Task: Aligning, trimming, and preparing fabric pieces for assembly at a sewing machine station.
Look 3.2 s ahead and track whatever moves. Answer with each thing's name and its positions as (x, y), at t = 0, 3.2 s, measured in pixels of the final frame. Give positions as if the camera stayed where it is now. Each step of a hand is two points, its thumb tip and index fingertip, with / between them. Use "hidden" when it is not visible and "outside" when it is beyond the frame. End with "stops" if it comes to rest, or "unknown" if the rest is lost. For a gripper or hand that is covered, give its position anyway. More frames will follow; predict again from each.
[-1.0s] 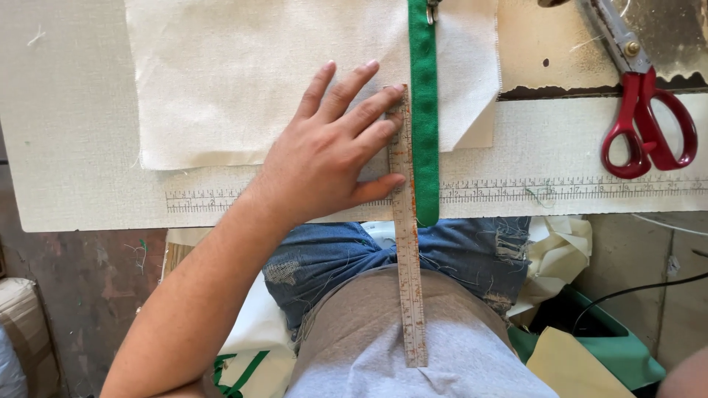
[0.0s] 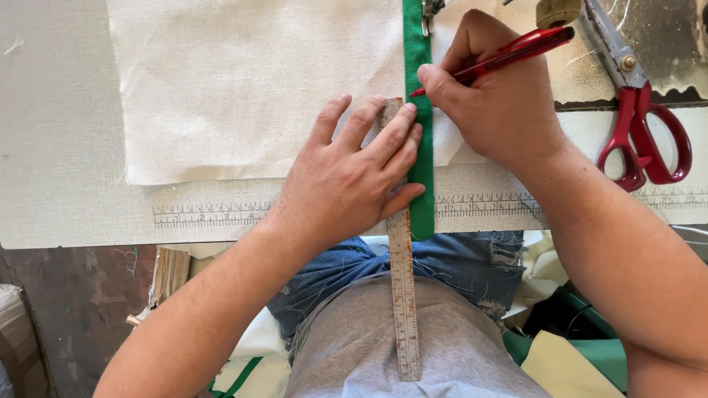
red pen: (498, 60) outside
left hand: (427, 185)/(418, 126) (530, 267)/(537, 244)

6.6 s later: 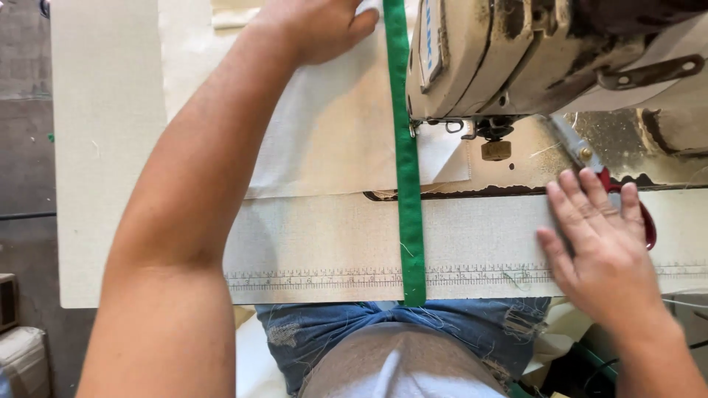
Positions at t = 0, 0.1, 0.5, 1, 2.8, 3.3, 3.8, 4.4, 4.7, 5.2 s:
cream fabric panel with pocket: hidden (301, 79) (311, 213) (310, 217) (312, 196) (307, 191) (312, 196) (474, 251) (481, 245) (498, 226)
green fabric strap: hidden (403, 148) (314, 131) (315, 138) (427, 134) (423, 129) (375, 133) (393, 232) (397, 233) (405, 209)
right hand: (538, 238)/(549, 185) (568, 200)/(559, 161) (449, 262)/(482, 218) (418, 147)/(474, 168) outside unknown

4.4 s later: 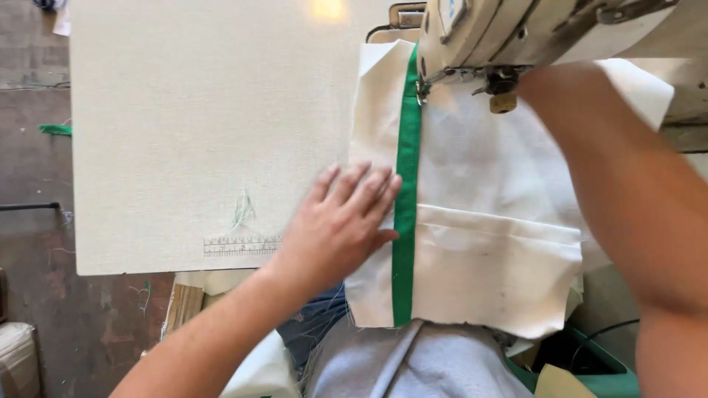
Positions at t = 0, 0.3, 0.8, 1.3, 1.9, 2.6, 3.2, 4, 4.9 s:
cream fabric panel with pocket: (487, 188) (490, 185) (503, 162) (506, 188) (505, 160) (501, 162) (503, 162) (493, 142) (500, 142)
green fabric strap: (407, 182) (409, 182) (414, 159) (419, 175) (415, 169) (415, 167) (417, 164) (414, 154) (416, 150)
left hand: (397, 235)/(398, 178) (411, 245)/(412, 169) (430, 276)/(428, 204) (432, 153)/(408, 81) (430, 231)/(411, 238) (436, 242)/(425, 171) (431, 239)/(425, 157) (425, 187)/(418, 107) (436, 261)/(424, 175)
right hand: (539, 113)/(549, 117) (467, 156)/(493, 110) (482, 210)/(487, 156) (435, 145)/(433, 88) (458, 211)/(463, 201) (449, 237)/(437, 207) (439, 261)/(427, 209) (432, 217)/(421, 156) (435, 257)/(431, 182)

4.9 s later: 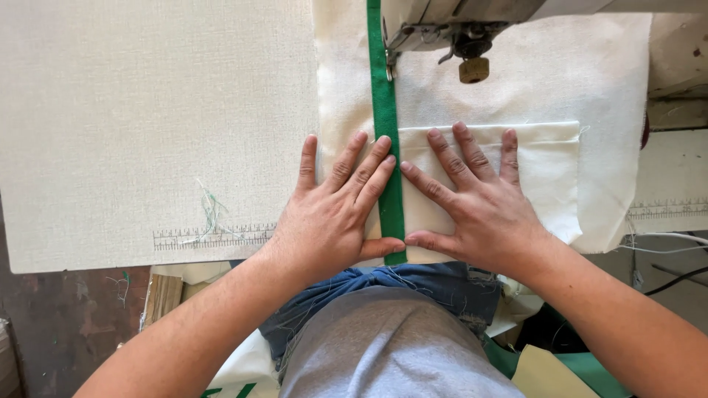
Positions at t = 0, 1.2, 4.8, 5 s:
cream fabric panel with pocket: (476, 116) (472, 85) outside (185, 56)
green fabric strap: (385, 127) (383, 96) (187, 43) (187, 135)
left hand: (408, 249)/(394, 155) (397, 181)/(383, 89) (138, 30)/outside (207, 154)/(128, 123)
right hand: (408, 244)/(402, 163) (411, 183)/(410, 106) (515, 178)/(515, 172) (335, 295)/(319, 250)

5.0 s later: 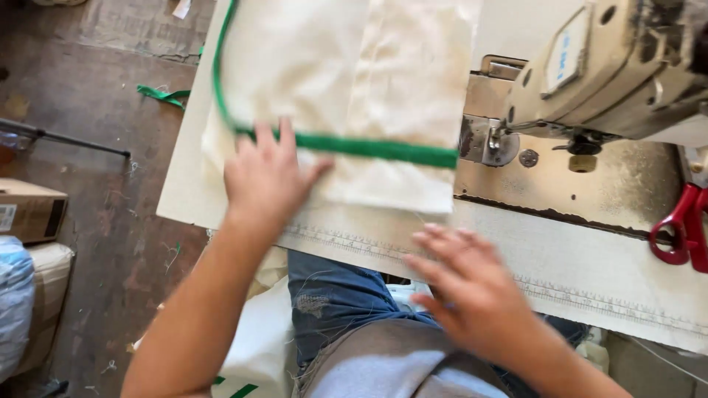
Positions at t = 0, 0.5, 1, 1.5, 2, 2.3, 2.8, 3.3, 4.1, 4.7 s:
cream fabric panel with pocket: (343, 88) (288, 143) (291, 145) (283, 151) (282, 146) (274, 144) (290, 153) (280, 161) stops
green fabric strap: (321, 144) (326, 197) (299, 220) (315, 227) (303, 225) (247, 243) (299, 234) (292, 248) (295, 255) (302, 259)
red-handled scissors: (688, 210) (688, 210) (688, 210) (688, 210) (688, 210) (688, 210) (688, 210) (688, 210) (692, 231) (451, 281)
left hand: (331, 161)/(283, 124) (330, 199)/(315, 157) (372, 232)/(370, 174) (392, 229)/(382, 169) (373, 245)/(366, 245) (334, 218)/(331, 217) (368, 272)/(362, 272) (416, 248)/(394, 170) (417, 240)/(386, 166) (422, 250)/(387, 170)
right hand: (413, 299)/(409, 259) (484, 233)/(517, 180) (453, 261)/(484, 205) (477, 238)/(499, 196) (435, 305)/(410, 294) (401, 243)/(376, 225) (433, 257)/(433, 281) (398, 258)/(397, 198) (672, 276)/(687, 299) (452, 327)/(453, 330)

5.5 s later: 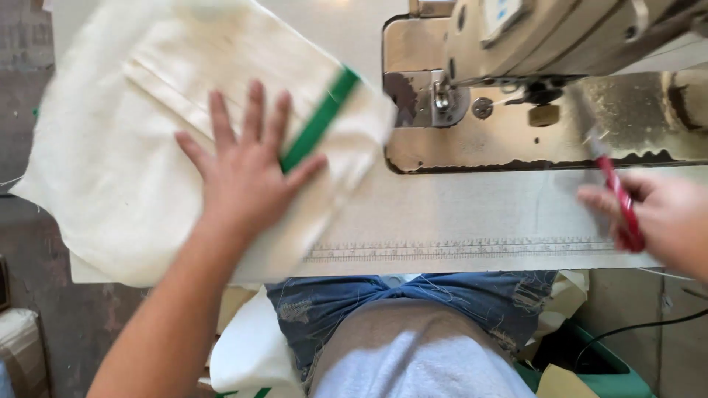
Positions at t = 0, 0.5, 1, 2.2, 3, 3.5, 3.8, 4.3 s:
cream fabric panel with pocket: (199, 133) (199, 147) (200, 174) (202, 110) (225, 89) stops
green fabric strap: (315, 124) (313, 182) (324, 209) (297, 147) (302, 123) (354, 171) (430, 224) (434, 244)
red-handled scissors: (605, 164) (642, 154) (444, 282) (666, 108) (666, 108) (666, 108) hidden hidden
left hand: (325, 153)/(283, 89) (321, 211)/(302, 139) (346, 239)/(299, 167) outside (331, 288)/(315, 260) (392, 371)/(354, 377) outside outside
right hand: (581, 197)/(587, 205) (617, 183)/(652, 222) (466, 314)/(488, 324) (457, 99)/(479, 105) outside (393, 340)/(389, 335) outside/(420, 359) (422, 296)/(404, 274)

